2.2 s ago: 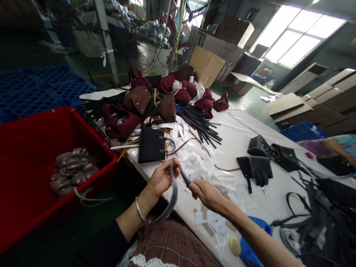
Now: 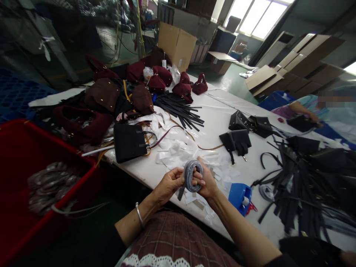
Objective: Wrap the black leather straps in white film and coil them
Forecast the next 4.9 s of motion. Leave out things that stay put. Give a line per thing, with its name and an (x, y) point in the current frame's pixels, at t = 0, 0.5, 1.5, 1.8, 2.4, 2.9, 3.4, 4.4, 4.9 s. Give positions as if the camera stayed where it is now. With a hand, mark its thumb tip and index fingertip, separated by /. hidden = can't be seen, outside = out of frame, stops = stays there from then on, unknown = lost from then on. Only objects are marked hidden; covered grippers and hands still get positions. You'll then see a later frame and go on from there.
black strap wrapped in film: (194, 176) (186, 179) (175, 184) (176, 184) (177, 173) (175, 176) (175, 177) (177, 168) (185, 172)
brown and white paper strip: hidden hidden hidden hidden (205, 171) (205, 171) (205, 171) (197, 169) (182, 166)
left hand: (187, 178)/(189, 175) (186, 189)/(181, 190) (170, 188)/(172, 191) (170, 189)/(172, 191) (178, 179)/(175, 180) (176, 181)/(174, 181) (177, 182)/(174, 182) (179, 173)/(176, 173) (186, 178)/(182, 170)
right hand: (198, 156)/(196, 173) (189, 167)/(183, 175) (185, 186)/(185, 186) (194, 186)/(196, 187) (197, 186)/(198, 189) (201, 181)/(204, 185) (203, 181)/(205, 178) (199, 176)/(196, 176) (186, 175)/(184, 176)

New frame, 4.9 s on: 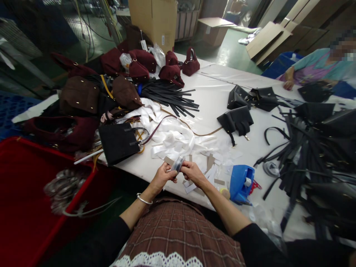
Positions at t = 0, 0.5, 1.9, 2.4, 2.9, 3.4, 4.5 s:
black strap wrapped in film: (177, 165) (176, 166) (182, 166) (191, 163) (201, 172) (218, 172) (231, 181)
brown and white paper strip: (170, 162) (169, 165) (177, 170) (185, 165) (199, 171) (216, 173) (226, 183)
left hand: (178, 172)/(175, 163) (178, 172)/(175, 169) (173, 168)/(176, 168) (177, 178)/(183, 164) (196, 171)/(194, 172) (208, 171)/(205, 171) (219, 182)/(215, 180)
right hand: (179, 168)/(177, 170) (179, 173)/(176, 171) (178, 170)/(179, 170) (186, 168)/(185, 171) (196, 173)/(194, 173) (249, 196)/(245, 195) (221, 189)/(219, 193)

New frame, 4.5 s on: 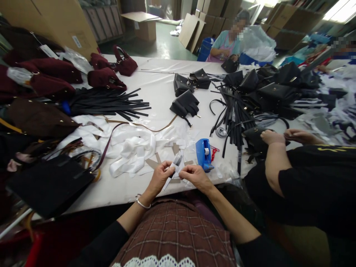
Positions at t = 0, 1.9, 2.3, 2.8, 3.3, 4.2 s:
black strap wrapped in film: (176, 163) (221, 132) stops
left hand: (176, 167)/(175, 168) (152, 177)/(151, 179) (143, 184)/(143, 185) (163, 189)/(168, 196) (170, 213)/(169, 213) (130, 224)/(130, 225)
right hand: (179, 173)/(180, 176) (216, 122)/(217, 122) (159, 145)/(156, 144) (154, 151)/(148, 144) (154, 150)/(149, 144) (143, 168)/(143, 167)

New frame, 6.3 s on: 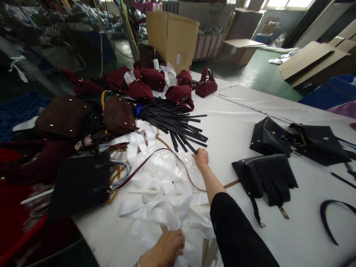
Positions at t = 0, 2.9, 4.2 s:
black leather strap: (189, 146) (210, 266) outside
right hand: (193, 153)/(196, 151) (187, 203)/(187, 203) unknown

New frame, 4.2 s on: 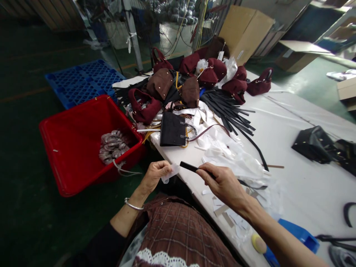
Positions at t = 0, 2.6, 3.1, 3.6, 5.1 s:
black leather strap: (190, 168) (251, 85) (212, 117) (217, 121) (220, 143)
translucent white film sleeve: (170, 173) (162, 167) (173, 150) (154, 162) (219, 142)
left hand: (172, 167)/(170, 173) (174, 152)/(175, 152) (183, 129)/(182, 132) (160, 138)/(159, 142) (205, 138)/(210, 137)

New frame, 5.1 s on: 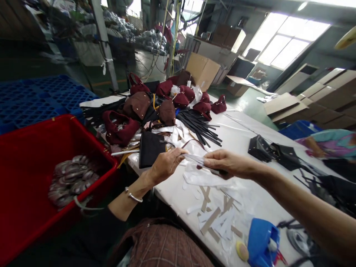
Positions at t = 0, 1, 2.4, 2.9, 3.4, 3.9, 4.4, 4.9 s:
black leather strap: (196, 159) (217, 191) (237, 202) (246, 186) (241, 200) (241, 183) (232, 199) (237, 178)
translucent white film sleeve: (195, 159) (217, 191) (237, 202) (246, 186) (241, 200) (241, 183) (232, 199) (237, 178)
left hand: (184, 157)/(188, 155) (211, 203)/(212, 196) (239, 195)/(226, 201) (250, 209)/(243, 210) (236, 191)/(230, 200) (226, 182)/(231, 192) (217, 175)/(225, 182) (231, 200)/(232, 207)
right hand: (202, 160)/(201, 169) (227, 192)/(218, 192) unknown

